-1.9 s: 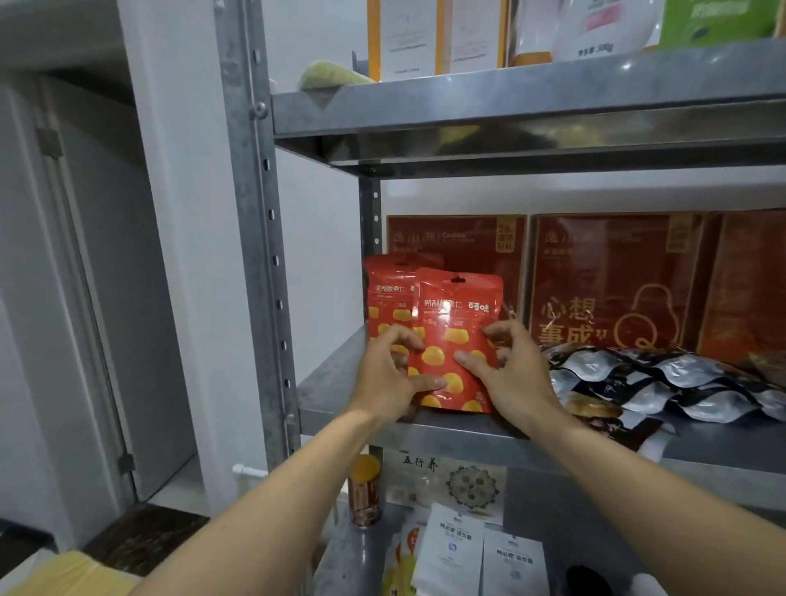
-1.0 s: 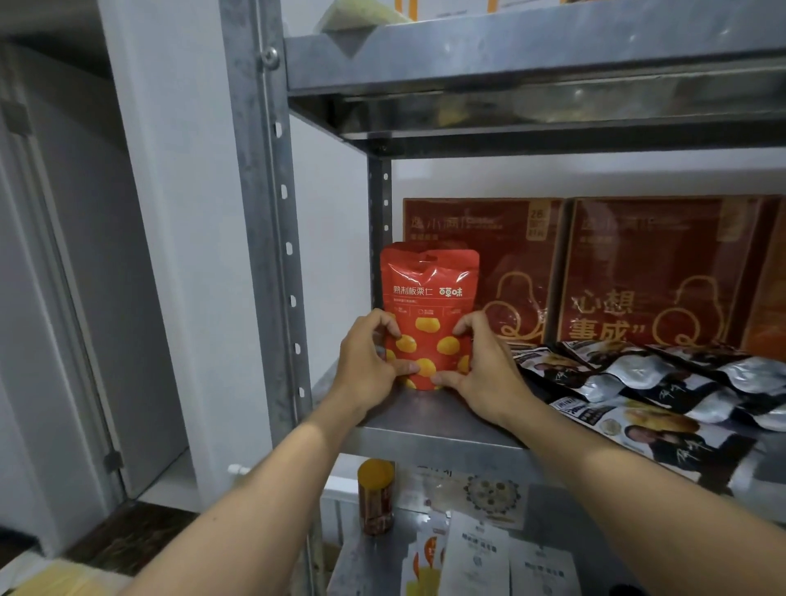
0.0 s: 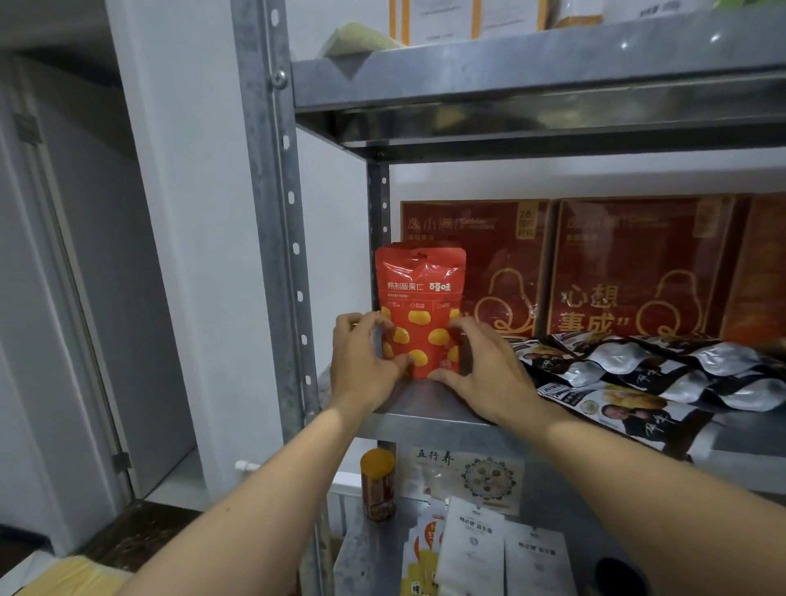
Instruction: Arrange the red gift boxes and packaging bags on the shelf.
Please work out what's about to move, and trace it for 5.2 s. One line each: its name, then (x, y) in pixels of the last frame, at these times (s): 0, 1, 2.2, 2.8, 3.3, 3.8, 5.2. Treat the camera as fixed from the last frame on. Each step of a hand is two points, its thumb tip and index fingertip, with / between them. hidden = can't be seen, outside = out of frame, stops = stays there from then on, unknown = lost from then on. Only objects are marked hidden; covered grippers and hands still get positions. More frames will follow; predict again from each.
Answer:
black and white chestnut pouch: (553, 361) (553, 351) (519, 296) (521, 298) (527, 300) (527, 300) hidden
black and white chestnut pouch: hidden hidden (631, 344) (631, 344) (639, 356) (573, 279) (527, 309)
left hand: (417, 348)/(392, 324) (558, 353)/(540, 350) (505, 334)/(505, 313) (502, 339)/(500, 331) (615, 351)/(590, 336) (546, 342)/(532, 303) (504, 359)/(499, 325)
right hand: (429, 371)/(444, 325) (566, 345)/(580, 339) (519, 330)/(544, 306) (570, 334)/(609, 305) (604, 341)/(623, 331) (533, 319)/(576, 291) (548, 338)/(584, 298)

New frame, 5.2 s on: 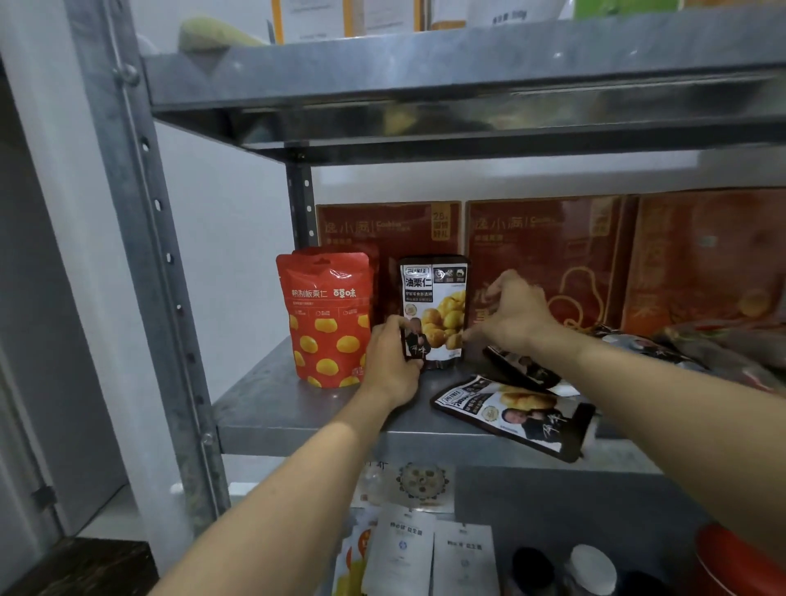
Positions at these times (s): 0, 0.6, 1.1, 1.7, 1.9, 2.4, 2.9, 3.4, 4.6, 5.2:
black and white chestnut pouch: (516, 414) (519, 414) (461, 324) (446, 317) (439, 314) (437, 310) (440, 314) (443, 310) (443, 310) hidden
black and white chestnut pouch: hidden hidden hidden (552, 362) (552, 362) (552, 362) (552, 362) (533, 360) (505, 334) (439, 322)
left hand: (419, 361)/(413, 328) (488, 399)/(454, 381) (444, 330)/(408, 277) (456, 393)/(427, 317) (449, 386)/(435, 318) (440, 376)/(440, 321) (454, 384)/(416, 320) (481, 382)/(451, 342) (498, 378)/(491, 357) (440, 369)/(406, 311)
right hand: (452, 339)/(487, 298) (499, 412)/(532, 391) (449, 346)/(500, 318) (430, 369)/(467, 298) (430, 365)/(461, 304) (429, 362)/(458, 307) (463, 354)/(500, 303) (559, 365)/(578, 374) (505, 406)/(548, 372) (434, 389)/(482, 314)

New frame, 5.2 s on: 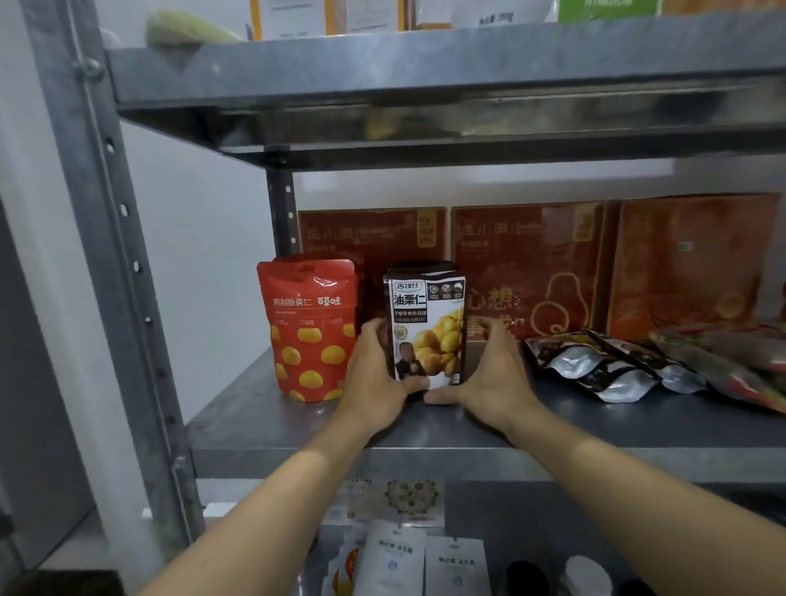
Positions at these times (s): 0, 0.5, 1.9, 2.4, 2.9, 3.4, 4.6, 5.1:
black and white chestnut pouch: hidden (563, 353) (584, 355) (575, 315) (648, 287) (649, 292) (509, 334) (432, 355)
black and white chestnut pouch: (614, 379) (614, 379) (614, 379) (614, 379) (613, 376) (607, 374) (426, 335) hidden
left hand: (430, 380)/(394, 321) (427, 379)/(413, 334) (559, 339)/(549, 342) (581, 334)/(550, 316) (607, 367)/(567, 346) (611, 390)/(590, 359) (428, 396)/(428, 367) (402, 377)/(402, 368)
right hand: (424, 401)/(470, 322) (420, 398)/(437, 326) (578, 331)/(611, 338) (574, 330)/(584, 307) (624, 327)/(639, 297) (629, 334)/(646, 302) (501, 397)/(524, 354) (435, 421)/(475, 388)

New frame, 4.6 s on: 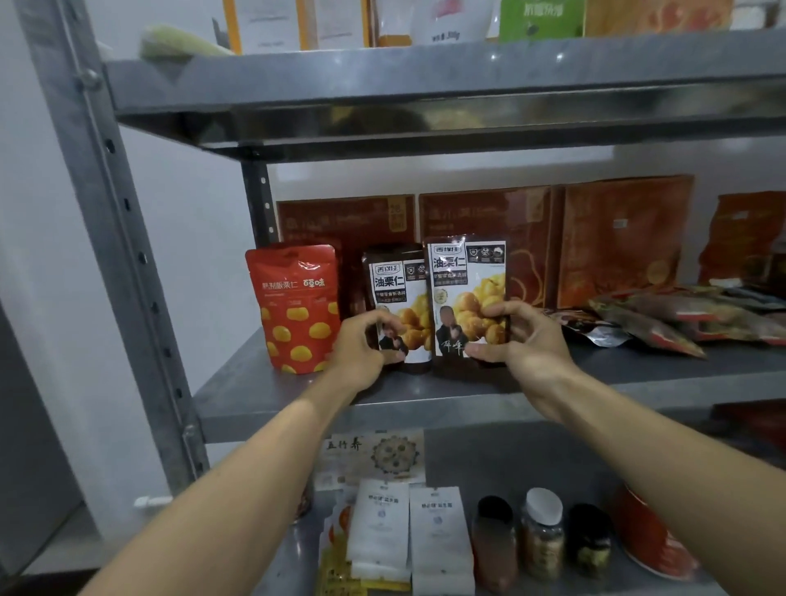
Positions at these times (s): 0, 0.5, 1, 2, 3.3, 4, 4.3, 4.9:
black and white chestnut pouch: (468, 301) (406, 323) (407, 320) (400, 318) stops
black and white chestnut pouch: (592, 328) (592, 328) (592, 328) (592, 328) (592, 328) (575, 322) (580, 322) (575, 306)
left hand: (404, 360)/(403, 334) (381, 343)/(381, 336) (387, 356)/(381, 342) (397, 371)/(398, 331) (480, 366)/(442, 319) (573, 313)/(564, 314) (581, 324)/(580, 323) (533, 341)/(534, 326)
right hand: (464, 354)/(482, 317) (411, 378)/(443, 347) (397, 387)/(438, 352) (401, 386)/(424, 311) (540, 384)/(544, 318) (584, 335)/(584, 313) (597, 333)/(595, 329) (560, 344)/(572, 318)

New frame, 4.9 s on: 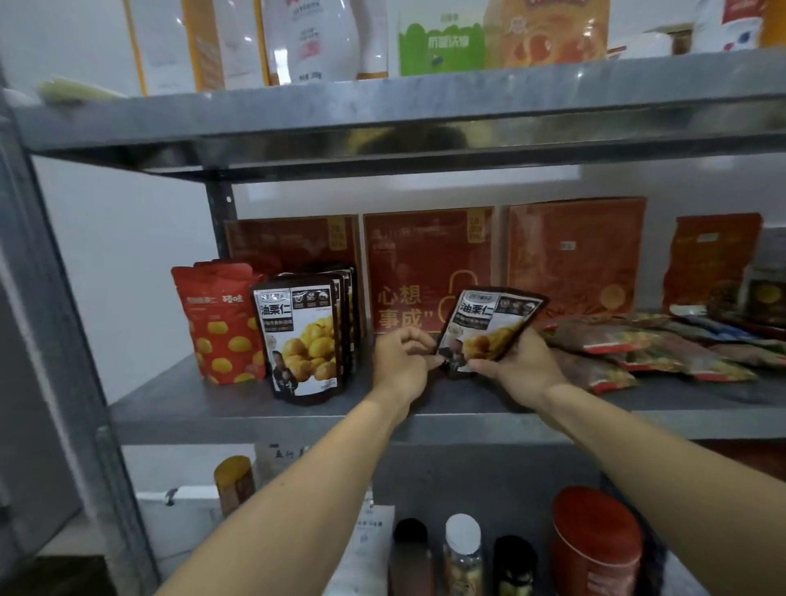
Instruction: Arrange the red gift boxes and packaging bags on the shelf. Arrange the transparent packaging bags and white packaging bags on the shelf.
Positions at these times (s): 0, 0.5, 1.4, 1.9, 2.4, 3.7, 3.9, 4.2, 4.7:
black and white chestnut pouch: (486, 331) (359, 334) (300, 345) (305, 342) (309, 339) (300, 343) stops
left hand: (439, 364)/(433, 349) (325, 365)/(317, 358) (289, 413)/(277, 341) (296, 405)/(288, 338) (302, 401)/(294, 335) (320, 433)/(308, 365) (416, 437)/(391, 359) (528, 409)/(501, 338) (587, 319)/(553, 301)
right hand: (464, 369)/(480, 343) (348, 371)/(372, 348) (283, 392)/(317, 330) (292, 385)/(320, 328) (298, 383)/(325, 326) (359, 452)/(390, 359) (432, 478)/(452, 372) (540, 435)/(554, 344) (614, 311)/(633, 312)

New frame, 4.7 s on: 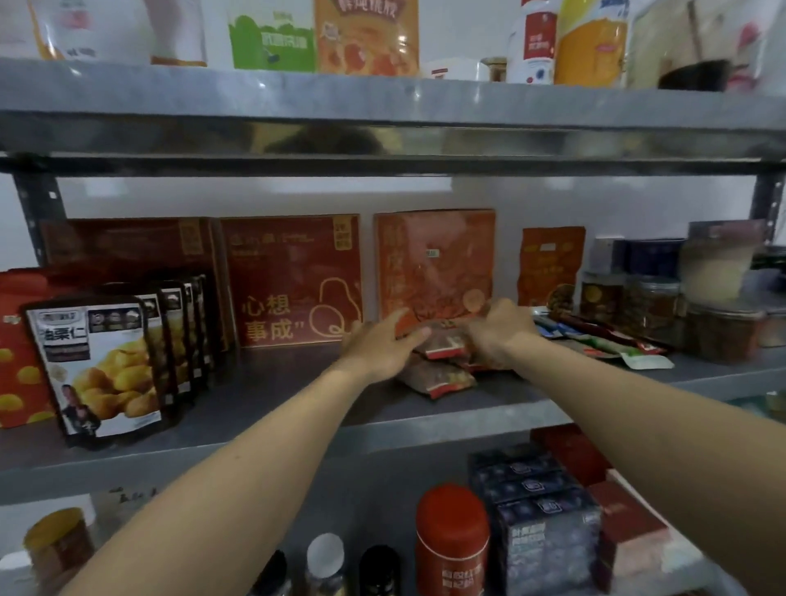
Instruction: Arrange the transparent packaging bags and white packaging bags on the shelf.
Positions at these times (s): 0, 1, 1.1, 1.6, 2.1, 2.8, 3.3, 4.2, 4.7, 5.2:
clear snack bag with red trim: (442, 340) (448, 293) (452, 289) (463, 287) (459, 282) (418, 286) (429, 280) (343, 338) (330, 347) (334, 348)
clear snack bag with red trim: hidden hidden (418, 338) (430, 331) (419, 315) (388, 286) (389, 274) (288, 336) (281, 340) (288, 346)
left hand: (430, 325)/(409, 308) (440, 295)/(443, 260) (427, 288)/(424, 257) (429, 333)/(415, 324) (396, 324)/(399, 301) (380, 273)/(346, 262) (361, 274)/(350, 270) (272, 329)/(272, 323) (262, 333)/(259, 329) (282, 321)/(273, 312)
right hand: (455, 316)/(476, 315) (449, 292)/(462, 262) (453, 287)/(463, 261) (466, 286)/(479, 263) (460, 282)/(474, 261) (420, 287)/(412, 280) (430, 275)/(424, 276) (344, 332)/(351, 327) (335, 336)/(345, 332) (351, 319)/(374, 305)

